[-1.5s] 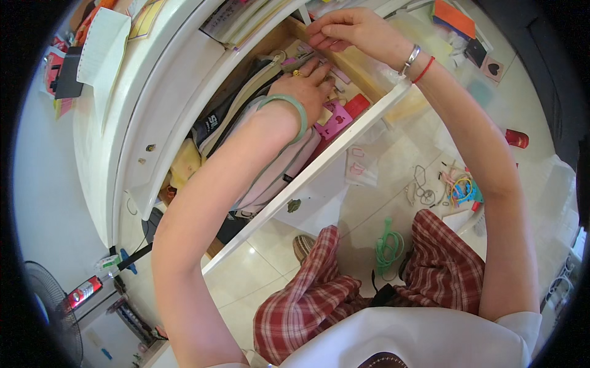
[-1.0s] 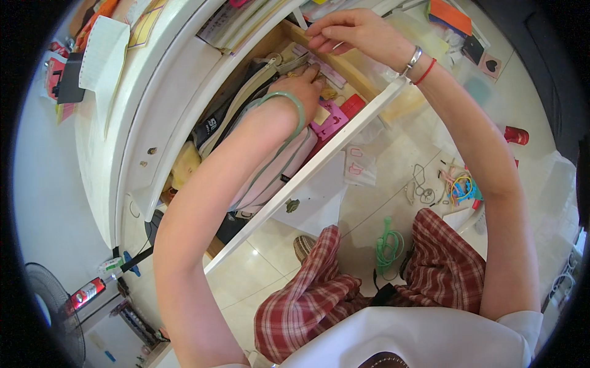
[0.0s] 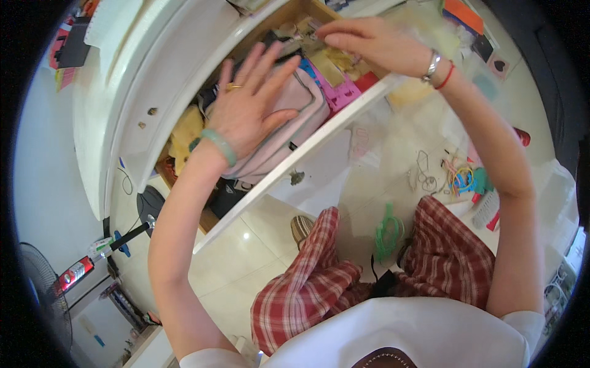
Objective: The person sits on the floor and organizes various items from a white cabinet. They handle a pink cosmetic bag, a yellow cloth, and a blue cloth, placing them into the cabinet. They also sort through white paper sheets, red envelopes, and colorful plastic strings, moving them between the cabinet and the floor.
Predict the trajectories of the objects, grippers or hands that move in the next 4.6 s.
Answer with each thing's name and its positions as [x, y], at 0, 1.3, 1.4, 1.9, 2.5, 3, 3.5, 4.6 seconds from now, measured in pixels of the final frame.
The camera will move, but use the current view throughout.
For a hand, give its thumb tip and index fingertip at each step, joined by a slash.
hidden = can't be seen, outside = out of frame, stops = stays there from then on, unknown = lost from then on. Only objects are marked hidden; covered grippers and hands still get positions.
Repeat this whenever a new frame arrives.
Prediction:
silver metal chain: [423, 175] [434, 152] [430, 158] [330, 67] [325, 62] hidden hidden hidden
yellow knit glove with button: [185, 136] [185, 136] [185, 136] [185, 136] [185, 136] [185, 136] [184, 149] [290, 53]
yellow knit glove: hidden hidden hidden hidden hidden hidden [187, 170] [218, 138]
blue knit glove: hidden [201, 181] [201, 181] [201, 181] [201, 181] [201, 181] [201, 181] [184, 167]
left hand: [293, 114]/[296, 61] [394, 171]/[408, 131] [414, 169]/[429, 131] [322, 120]/[329, 91] [247, 133]/[254, 105] [196, 163]/[200, 132] [174, 179]/[163, 145] [183, 186]/[182, 174]
right hand: [330, 41]/[323, 34] [458, 160]/[452, 159] [467, 171]/[460, 162] [390, 48]/[389, 43] [336, 71]/[347, 64] [287, 57]/[272, 50] [328, 19]/[313, 17] [269, 36]/[276, 38]

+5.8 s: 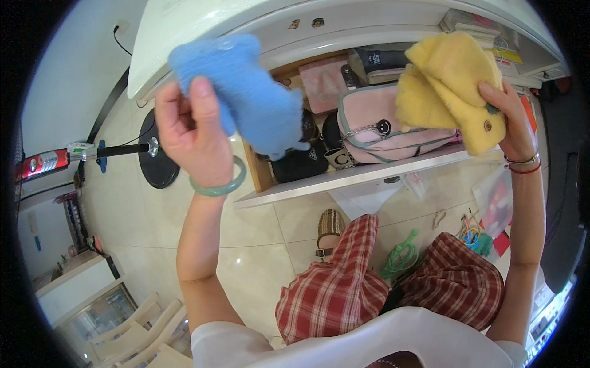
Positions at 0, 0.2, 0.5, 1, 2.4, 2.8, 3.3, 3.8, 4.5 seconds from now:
yellow knit glove with button: [464, 87] [461, 91] [462, 96] [472, 96] [318, 142] [313, 149] [335, 146] [339, 150] [339, 150]
yellow knit glove: [421, 101] [419, 101] [422, 106] [434, 106] [295, 170] stops
blue knit glove: [244, 92] [248, 59] [308, 88] [312, 90] [308, 106] [317, 103] hidden hidden [297, 145]
pink diary with combination lock: [327, 85] [327, 85] [327, 85] [327, 85] [327, 85] [341, 72] [362, 73] [539, 173] [472, 134]
left hand: [189, 84]/[188, 78] [230, 71]/[219, 61] [296, 109]/[315, 86] [323, 122]/[327, 85] [304, 84]/[293, 85] [326, 75]/[318, 86] [315, 94]/[312, 72] [243, 20]/[253, 15] [462, 139]/[451, 115]
right hand: [486, 80]/[465, 68] [481, 84]/[461, 77] [481, 90]/[464, 82] [494, 91]/[477, 80] [331, 147]/[329, 115] [331, 163]/[317, 130] [352, 160]/[348, 127] [414, 104]/[414, 50] [477, 137]/[458, 128]

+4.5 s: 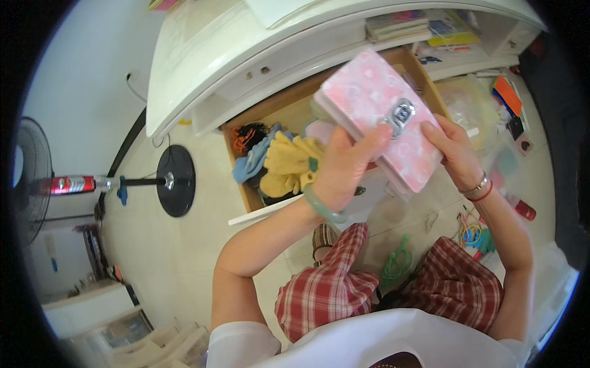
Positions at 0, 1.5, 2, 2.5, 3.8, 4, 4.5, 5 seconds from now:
pink cosmetic bag with grey trim: [321, 134] [376, 130] [317, 91] [335, 100] [421, 92] [400, 91] [414, 75] [455, 51]
pink diary with combination lock: [383, 120] [426, 76] [432, 85] [391, 136] [377, 130] stops
grey and black pencil case: [351, 91] [351, 91] hidden hidden [319, 110] [278, 118] stops
small lavender box: hidden hidden [378, 103] hidden hidden hidden [372, 100] [381, 88]
left hand: [385, 128]/[385, 113] [368, 131]/[364, 105] [273, 81]/[289, 79] [303, 71]/[313, 78] [336, 114]/[337, 90] [326, 71]/[363, 77] [328, 90]/[360, 102] [371, 104]/[387, 77]
right hand: [424, 125]/[411, 124] [465, 88]/[465, 72] [469, 91]/[466, 76] [404, 119]/[397, 109] [462, 93]/[445, 92] [452, 97]/[440, 94] [452, 99]/[435, 90] [489, 88]/[465, 74]

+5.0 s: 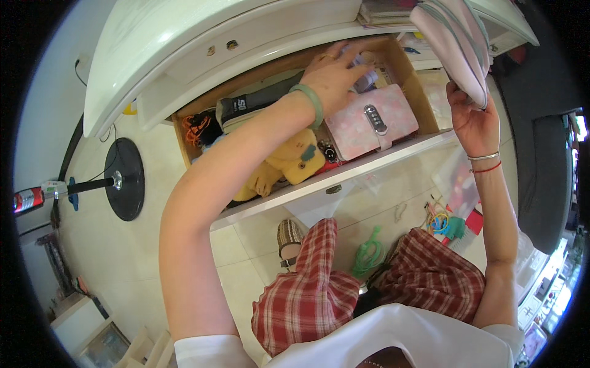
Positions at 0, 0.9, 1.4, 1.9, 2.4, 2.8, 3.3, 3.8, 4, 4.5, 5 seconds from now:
pink cosmetic bag with grey trim: [454, 48] [423, 92] [327, 85] [317, 88] [306, 86] [314, 81] [315, 77] [315, 77] [315, 77] [314, 80] [313, 81]
yellow knit glove with button: [297, 155] [297, 155] [297, 155] [297, 155] [297, 155] [252, 105] [277, 149] [276, 150] [284, 149] [293, 143] [293, 143]
blue knit glove: [224, 164] [224, 164] [224, 164] [224, 164] [224, 164] [224, 164] [224, 164] [222, 136] [228, 135] stops
left hand: [349, 90]/[371, 63] [343, 51]/[347, 53] [295, 77]/[284, 69] [302, 133]/[306, 96] [261, 150]/[271, 109] [241, 123]/[231, 103] [228, 170]/[252, 141] [218, 161]/[242, 121] [226, 154]/[230, 118] [235, 132]/[235, 102] [254, 187]/[274, 147]
right hand: [481, 90]/[458, 71] [474, 106]/[464, 97] [381, 94]/[387, 65] [331, 120]/[311, 90] [329, 101]/[316, 75] [335, 91]/[324, 69] [309, 149]/[291, 137] [306, 153]/[284, 146] [306, 141]/[292, 127] [314, 114]/[306, 88] [342, 85]/[342, 71]

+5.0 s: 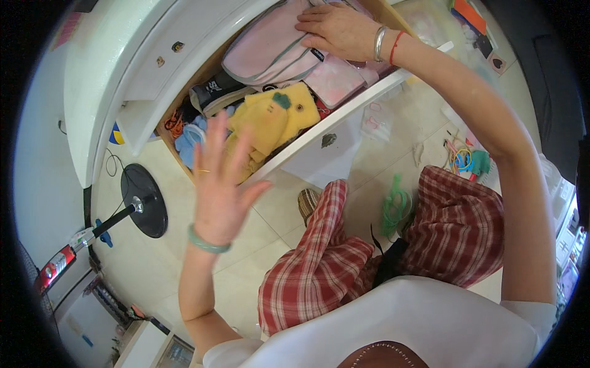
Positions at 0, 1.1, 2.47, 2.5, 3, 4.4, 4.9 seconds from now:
stack of white paper sheets: hidden [300, 141] [383, 111] [386, 115] [401, 130] [402, 127] [396, 138]
white sheet with blue stain: [324, 155] [324, 155] [395, 104] [395, 108] [425, 109] [460, 109] [455, 110]
left hand: [248, 173]/[250, 128] [249, 127]/[236, 112] [375, 118]/[378, 123] [375, 118]/[380, 123] [394, 154]/[391, 145] [374, 151]/[370, 140] [366, 142]/[365, 136]
right hand: [307, 40]/[303, 27] [343, 85]/[337, 79] [419, 122]/[413, 130] [420, 122]/[415, 130] [447, 120]/[439, 124] [439, 122]/[435, 123] [425, 135]/[417, 138]

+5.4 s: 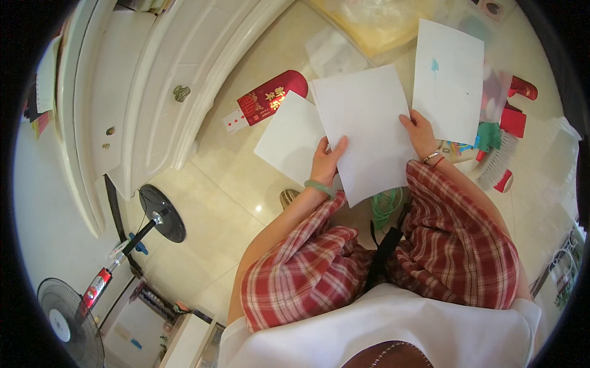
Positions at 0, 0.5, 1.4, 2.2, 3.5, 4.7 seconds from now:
stack of white paper sheets: [366, 132] [345, 132] [344, 106] [372, 130] [369, 131] [417, 24]
blank white paper sheet: [290, 138] [290, 138] [273, 97] [352, 183] hidden hidden
left hand: [338, 137]/[342, 135] [312, 154]/[313, 151] [301, 113]/[298, 87] [330, 150]/[299, 99] [323, 105]/[324, 90] outside
right hand: [400, 118]/[405, 115] [393, 143]/[390, 132] [410, 101]/[403, 74] [413, 101]/[408, 85] [401, 101]/[391, 79] [444, 73]/[438, 63]

